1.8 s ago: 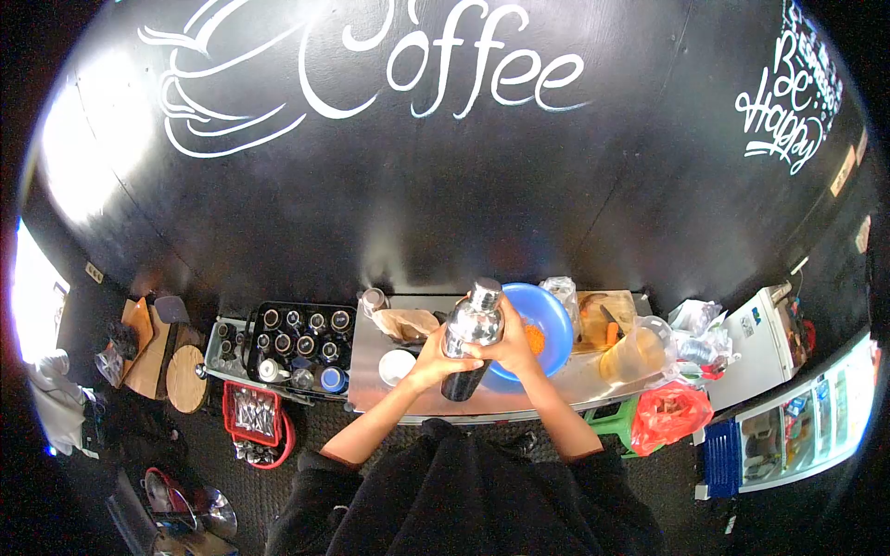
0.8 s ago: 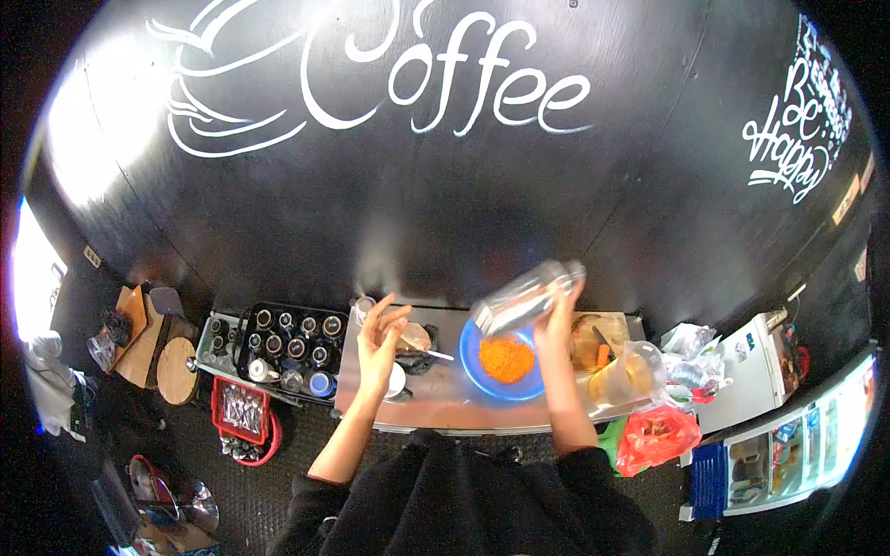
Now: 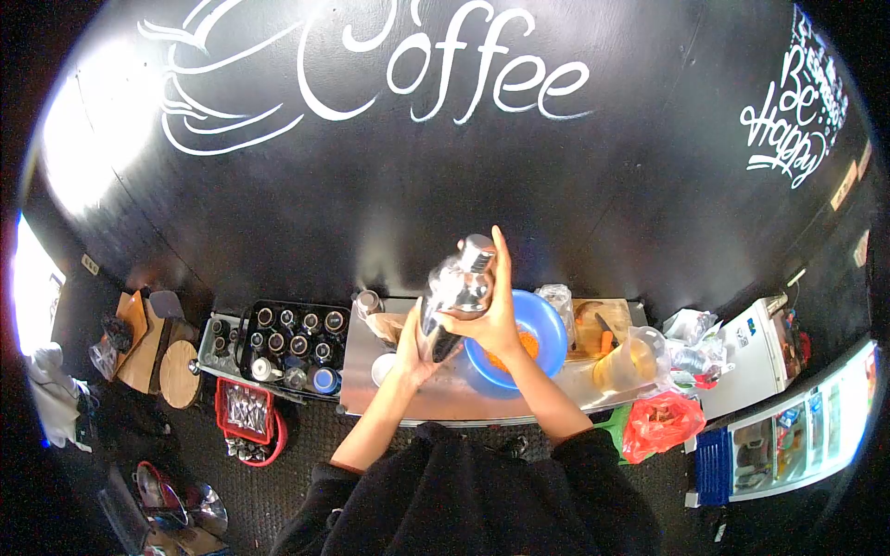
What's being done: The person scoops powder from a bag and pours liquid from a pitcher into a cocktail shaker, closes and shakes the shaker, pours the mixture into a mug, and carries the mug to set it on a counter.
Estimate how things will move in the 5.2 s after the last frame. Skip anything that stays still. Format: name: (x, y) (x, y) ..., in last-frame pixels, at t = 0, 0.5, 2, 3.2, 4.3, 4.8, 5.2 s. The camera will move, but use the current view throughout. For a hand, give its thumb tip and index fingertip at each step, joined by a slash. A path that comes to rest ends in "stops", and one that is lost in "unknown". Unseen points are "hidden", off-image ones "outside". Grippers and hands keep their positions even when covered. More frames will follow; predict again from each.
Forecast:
steel cocktail shaker cup: (444, 322) (490, 260) (440, 345) (482, 301) (447, 348) (470, 303) (457, 364)
domed steel shaker lid: (470, 272) (551, 225) (457, 279) (519, 253) (447, 298) (510, 259) (456, 318)
left hand: (415, 300)/(445, 301) (370, 308)/(400, 294) (438, 367)/(456, 333) (459, 360)/(433, 305) (387, 323)/(378, 295) (388, 331)/(380, 304) (398, 331)/(392, 305)
right hand: (440, 317)/(495, 231) (514, 250)/(536, 229) (463, 330)/(445, 241) (489, 291)/(529, 256) (448, 342)/(462, 275) (485, 294)/(483, 268) (460, 357)/(471, 300)

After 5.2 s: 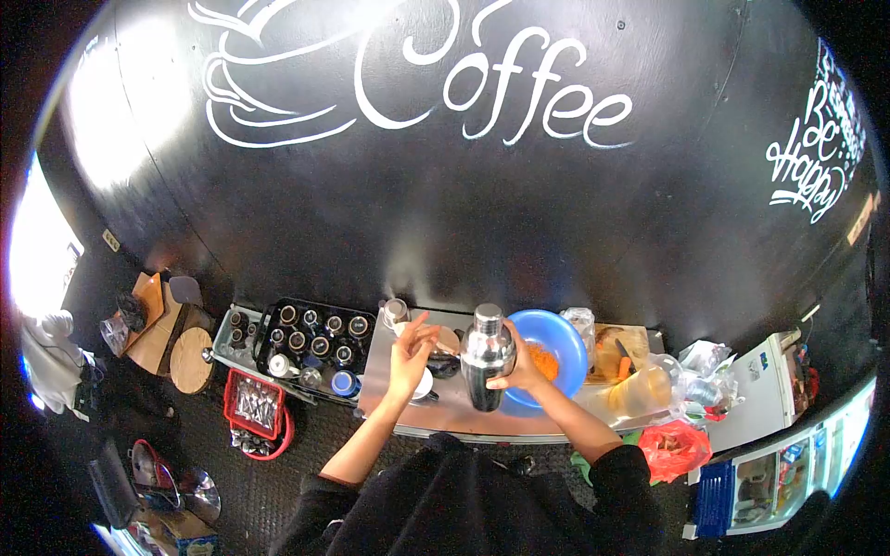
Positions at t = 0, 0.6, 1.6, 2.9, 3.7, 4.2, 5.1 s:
steel cocktail shaker cup: (485, 377) (486, 371) (497, 347) (495, 352) (515, 335) (492, 369) (438, 312)
domed steel shaker lid: (488, 332) (504, 322) (538, 300) (535, 302) (562, 298) (534, 324) (432, 255)
left hand: (430, 340)/(426, 315) (426, 337)/(426, 317) (426, 333)/(444, 326) (405, 322)/(422, 315) (425, 331)/(442, 326) (424, 326)/(443, 321) (462, 358)/(453, 309)
right hand: (489, 370)/(504, 316) (501, 354)/(506, 309) (511, 341)/(504, 308) (506, 356)/(507, 302) (564, 332)/(531, 290) (504, 374)/(517, 314) (555, 350)/(556, 309)

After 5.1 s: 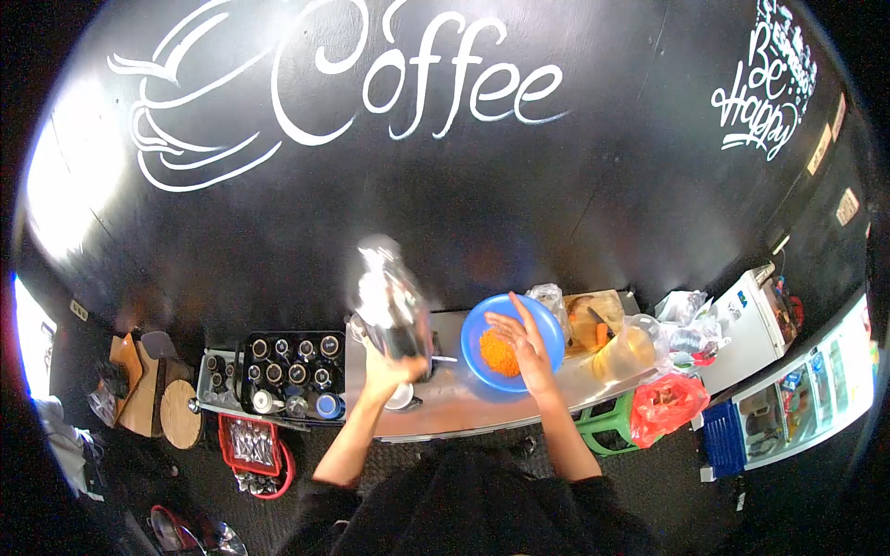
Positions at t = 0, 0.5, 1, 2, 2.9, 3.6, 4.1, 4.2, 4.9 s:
steel cocktail shaker cup: (398, 322) (399, 320) (411, 315) (436, 361) (439, 336) (440, 340) (442, 334) (441, 343) (480, 341)
domed steel shaker lid: (380, 265) (373, 258) (380, 256) (380, 300) (402, 287) (415, 296) (416, 286) (408, 295) (450, 297)
left hand: (431, 364)/(412, 316) (423, 344)/(407, 314) (443, 345)/(423, 309) (402, 345)/(411, 306) (433, 318)/(392, 286) (443, 335)/(400, 292) (448, 334)/(399, 287) (440, 335)/(399, 291) (484, 343)/(448, 314)
right hand: (523, 338)/(517, 294) (523, 326)/(501, 305) (515, 338)/(503, 299) (430, 394)/(463, 367) (433, 371)/(461, 341) (433, 377)/(451, 334) (431, 371)/(454, 325) (431, 382)/(456, 329) (475, 375)/(487, 329)

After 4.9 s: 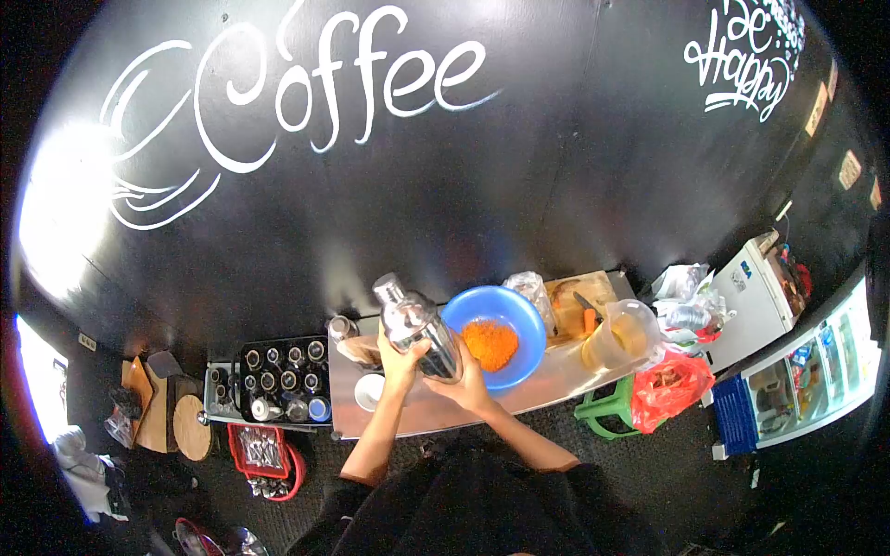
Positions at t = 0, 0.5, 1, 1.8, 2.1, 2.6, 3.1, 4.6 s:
steel cocktail shaker cup: (432, 347) (501, 341) (573, 347) (490, 369) (446, 373) (384, 361) (384, 370) (406, 395)
domed steel shaker lid: (398, 304) (465, 299) (584, 313) (492, 333) (450, 339) (385, 315) (392, 334) (382, 358)
left hand: (431, 352)/(399, 320) (500, 358)/(478, 303) (586, 363)/(553, 320) (510, 390)/(488, 349) (469, 409)/(450, 345) (410, 379)/(376, 330) (407, 391)/(386, 339) (411, 432)/(411, 369)
right hand: (426, 384)/(444, 333) (498, 382)/(511, 322) (573, 365)/(599, 293) (495, 384)/(484, 321) (457, 391)/(432, 330) (394, 376)/(396, 300) (380, 380)/(380, 320) (400, 403)/(365, 338)

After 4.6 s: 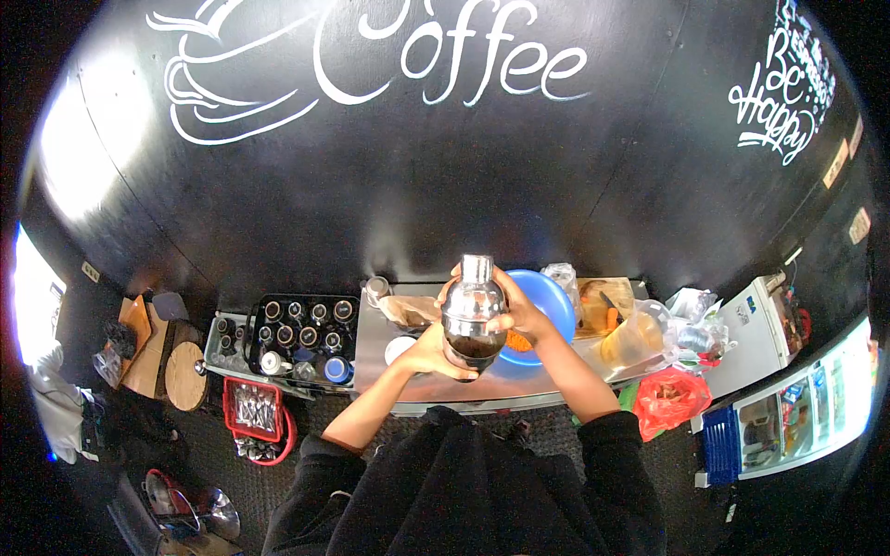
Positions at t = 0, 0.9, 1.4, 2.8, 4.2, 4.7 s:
steel cocktail shaker cup: (473, 341) (413, 340) (402, 347) (461, 358) (433, 359) (432, 358)
domed steel shaker lid: (476, 289) (461, 331) (458, 356) hidden (463, 344) (463, 344)
left hand: (473, 378)/(479, 317) (433, 367)/(413, 318) (419, 372)/(401, 331) (430, 367)/(430, 370) (408, 383)/(404, 383) (408, 385)/(404, 384)
right hand: (490, 332)/(456, 272) (470, 306)/(458, 313) (443, 351)/(478, 341) (447, 376)/(471, 340) (430, 380)/(439, 337) (430, 382)/(436, 339)

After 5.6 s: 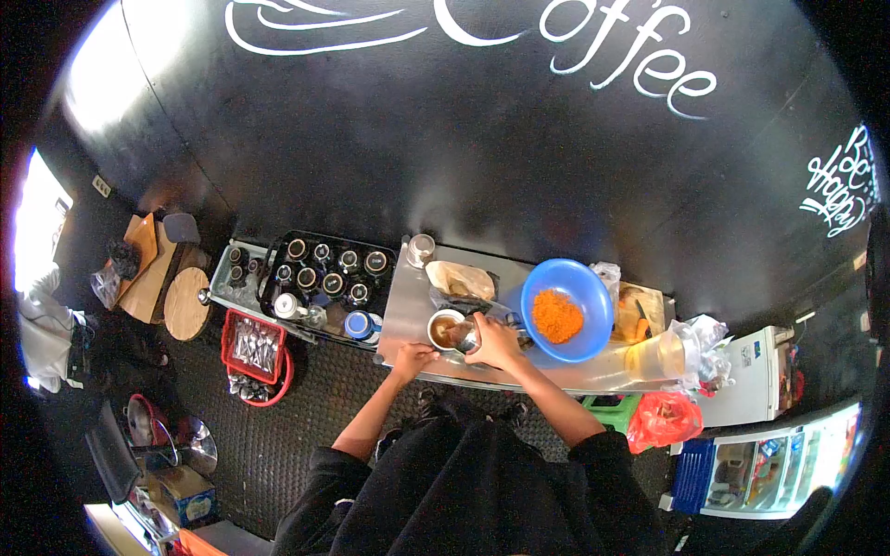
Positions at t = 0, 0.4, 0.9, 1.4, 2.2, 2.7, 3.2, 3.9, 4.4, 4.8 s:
steel cocktail shaker cup: (474, 336) (475, 337) (476, 339) (476, 341) (476, 340) (489, 325) (492, 324) stops
mug with white interior: (446, 329) (446, 329) (446, 329) (446, 329) (446, 329) (449, 330) (448, 330) (454, 326) (469, 343) (421, 421)
left hand: (438, 356)/(432, 354) (438, 355)/(432, 355) (438, 355)/(433, 354) (438, 356)/(433, 354) (437, 355)/(434, 355) (439, 347)/(435, 358) (436, 341)/(438, 349) (430, 334)/(426, 345) (432, 347)/(431, 366) (388, 403)/(391, 419)
right hand: (469, 358)/(479, 320) (466, 359)/(478, 321) (466, 358)/(478, 317) (465, 357)/(479, 321) (463, 355)/(481, 317) (473, 340)/(506, 313) (476, 341)/(511, 307) (500, 349)/(530, 319) (475, 369)/(489, 305) (429, 422)/(409, 347)

